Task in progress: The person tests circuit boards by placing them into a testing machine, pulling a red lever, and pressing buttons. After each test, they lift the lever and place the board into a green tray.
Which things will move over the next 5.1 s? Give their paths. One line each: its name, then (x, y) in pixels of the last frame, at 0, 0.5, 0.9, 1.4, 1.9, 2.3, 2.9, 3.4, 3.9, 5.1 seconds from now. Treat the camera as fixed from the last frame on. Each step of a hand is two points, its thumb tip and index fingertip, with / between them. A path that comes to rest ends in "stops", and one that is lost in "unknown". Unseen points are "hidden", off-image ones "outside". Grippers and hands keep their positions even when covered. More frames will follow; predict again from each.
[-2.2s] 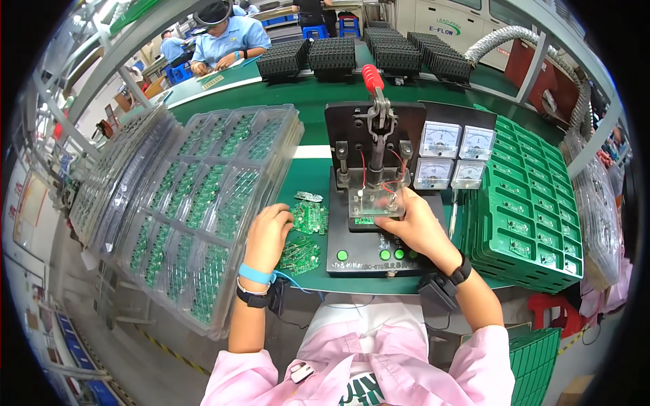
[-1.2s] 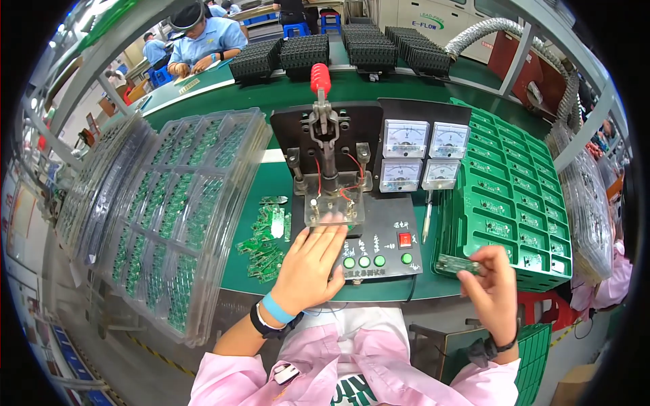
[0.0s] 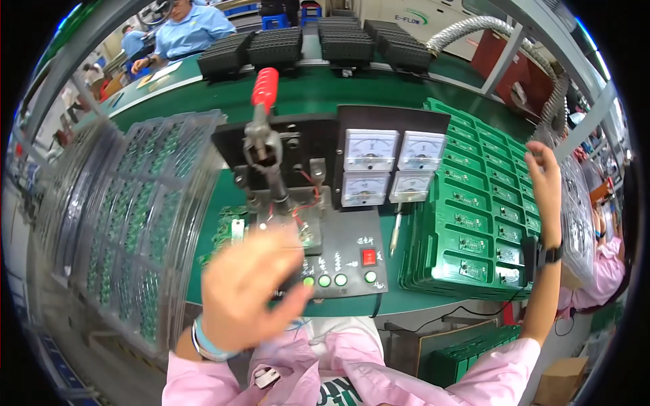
small green circuit board: hidden hidden (281, 251) (287, 248) (287, 248) (287, 248) (287, 248) (284, 250) (353, 276) (539, 276)
small green circuit board: hidden hidden hidden hidden hidden hidden hidden hidden (259, 272) (287, 240)
left hand: (309, 301)/(298, 250) (254, 130)/(239, 97) (240, 113)/(233, 100) (239, 306)/(243, 286) (255, 291)/(243, 253) (263, 295)/(256, 238) (207, 262)/(203, 252) (209, 254)/(208, 234) (251, 297)/(252, 276) (341, 284)/(308, 232)
right hand: (527, 156)/(527, 146) (281, 323)/(268, 286) (272, 320)/(271, 275) (326, 325)/(330, 310) (320, 319)/(318, 297) (314, 289)/(309, 263) (323, 236)/(326, 229) (292, 256)/(304, 242) (359, 304)/(369, 295) (433, 316)/(440, 312)

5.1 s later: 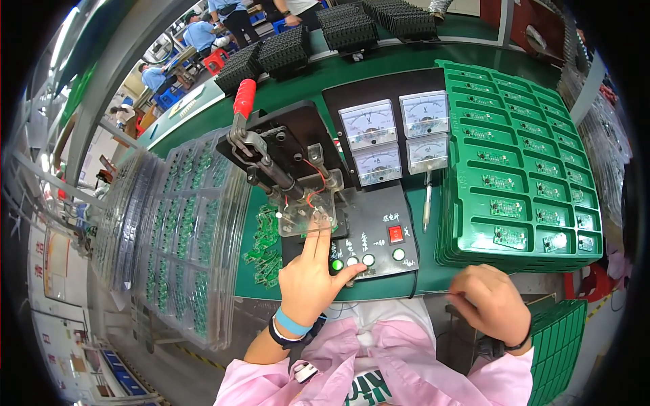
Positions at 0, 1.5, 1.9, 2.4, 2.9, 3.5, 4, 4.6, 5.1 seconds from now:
green compartment tray: (554, 345) (554, 345) (554, 345) (554, 345) (543, 373) (544, 389) hidden (561, 277) (545, 178)
left hand: (361, 266)/(323, 219) (273, 280)/(268, 255) (288, 281)/(283, 237) (311, 290)/(289, 264) (319, 284)/(313, 262) (324, 287)/(317, 267) (423, 357)/(443, 338) (469, 323)/(479, 296) (315, 326)/(324, 315)
right hand: (455, 297)/(458, 292) (342, 298)/(329, 285) (336, 299)/(325, 282) (249, 105)/(260, 71) (514, 340)/(522, 344) (551, 359)/(548, 363) unknown

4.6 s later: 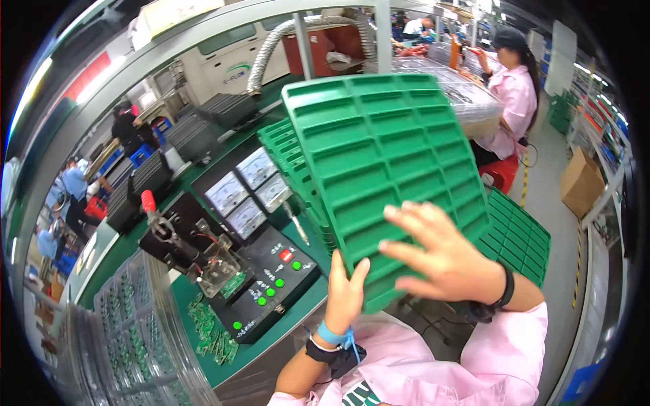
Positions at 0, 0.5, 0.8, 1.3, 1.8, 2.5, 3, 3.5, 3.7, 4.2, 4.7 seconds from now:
red-handled clamp lever: (148, 202) (148, 202) (148, 202) (148, 202) (148, 202) (148, 202) (148, 202) (148, 202) (148, 202) (148, 202) (213, 272)
green compartment tray: (386, 178) (343, 145) (328, 148) stops
small green circuit board: (233, 284) (233, 284) (233, 284) (233, 284) (237, 295) (351, 204) stops
small green circuit board: hidden hidden hidden hidden (194, 332) (213, 314) (230, 298) stops
left hand: (366, 260)/(358, 243) (271, 347)/(271, 336) (199, 372)/(201, 367) (189, 341)/(186, 331) (192, 346)/(184, 336) (229, 318)/(225, 304) (242, 316)/(228, 308) (221, 350)/(211, 339) (221, 342)/(208, 326) (231, 333)/(198, 300) (234, 336)/(202, 298)
right hand: (401, 280)/(392, 245) (337, 231)/(330, 198) (316, 234)/(308, 200) (267, 299)/(256, 292) (225, 299)/(220, 287) (353, 208)/(354, 205) (242, 242)/(232, 229) (239, 343)/(212, 312) (275, 325)/(252, 305) (279, 322)/(260, 313) (227, 302)/(214, 282)

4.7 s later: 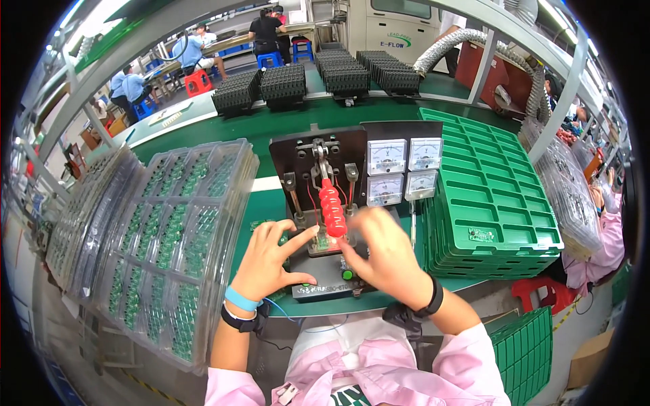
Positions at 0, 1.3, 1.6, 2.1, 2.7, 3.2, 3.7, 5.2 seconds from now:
red-handled clamp lever: (332, 210) (310, 108) (310, 108) (310, 108) (310, 108) (310, 108) (328, 205) (309, 103)
small green circuit board: (327, 245) (356, 241) (461, 222) (469, 216) (476, 212) stops
small green circuit board: hidden (270, 255) (329, 249) (335, 245) (328, 244) stops
left hand: (313, 282)/(314, 230) (260, 269)/(263, 256) (302, 267)/(314, 255) (331, 273)/(326, 247) (322, 308)/(318, 287) (328, 302)/(325, 285) (327, 295)/(325, 280) (274, 251)/(280, 238)
right hand: (343, 252)/(350, 226) (367, 245)/(376, 237) (473, 225)/(477, 219) (452, 217)/(458, 206) (342, 295)/(339, 243) (358, 300)/(357, 281) (343, 260)/(338, 244) (343, 242)/(350, 227)

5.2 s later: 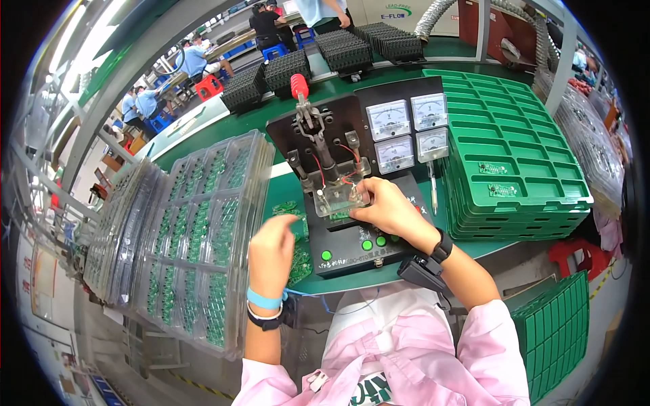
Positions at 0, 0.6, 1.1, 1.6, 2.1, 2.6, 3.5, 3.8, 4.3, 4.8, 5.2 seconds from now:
red-handled clamp lever: (299, 87) (299, 87) (299, 87) (289, 71) (298, 90) stops
small green circuit board: (343, 214) (475, 153) stops
small green circuit board: hidden (352, 209) (357, 207) (346, 214) (346, 214) (346, 214) (342, 219) (346, 220) (479, 123) (477, 131) (475, 137)
small green circuit board: hidden hidden hidden hidden hidden hidden (289, 210) (290, 211) (291, 218) (308, 218) (323, 217)
left hand: (289, 229)/(292, 217) (364, 241)/(361, 211) (384, 259)/(365, 210) (331, 125)/(301, 72) (310, 244)/(313, 220) (328, 249)/(325, 193) (280, 217)/(281, 202) (284, 216)/(284, 205) (281, 222)/(279, 216) (333, 243)/(339, 224) (363, 255)/(349, 219)
right hand: (354, 213)/(360, 198) (491, 155)/(492, 147) (502, 160)/(501, 149) (446, 230)/(444, 221) (400, 258)/(390, 242) (399, 262)/(382, 247) (360, 211)/(358, 200) (358, 213)/(363, 204) (484, 128)/(486, 123) (428, 122)/(433, 116) (283, 118)/(294, 86)

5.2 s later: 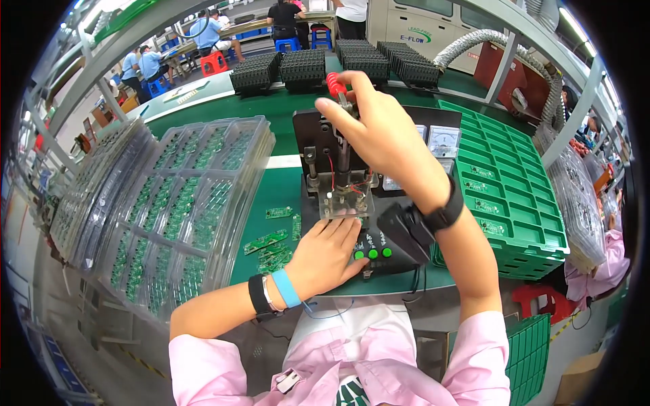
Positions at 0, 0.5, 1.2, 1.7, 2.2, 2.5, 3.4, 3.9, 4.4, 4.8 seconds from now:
red-handled clamp lever: (336, 84) (334, 83) (334, 87) (334, 87) (334, 87) (334, 87) (334, 87) (349, 180) stops
small green circuit board: (318, 217) (343, 221) (343, 223) (343, 223) (343, 223) (342, 224) (479, 149) (466, 153) stops
small green circuit board: (278, 212) (278, 212) (278, 212) (278, 212) (278, 213) (282, 214) (344, 221) stops
left hand: (361, 261)/(354, 224) (370, 289)/(356, 237) (317, 246)/(312, 207) (321, 255)/(326, 207) (269, 215)/(270, 197) (275, 219)/(277, 210) (356, 261)/(366, 237) (351, 220)/(375, 189) (316, 252)/(322, 212) (319, 255)/(324, 210)
right hand: (329, 106)/(344, 79) (323, 105)/(338, 69) (377, 278)/(372, 259) (367, 266)/(360, 247) (384, 174)/(382, 161) (349, 225)/(356, 215) (489, 150)/(488, 145) (477, 178)/(476, 160) (373, 277)/(368, 259) (373, 273)/(368, 255)

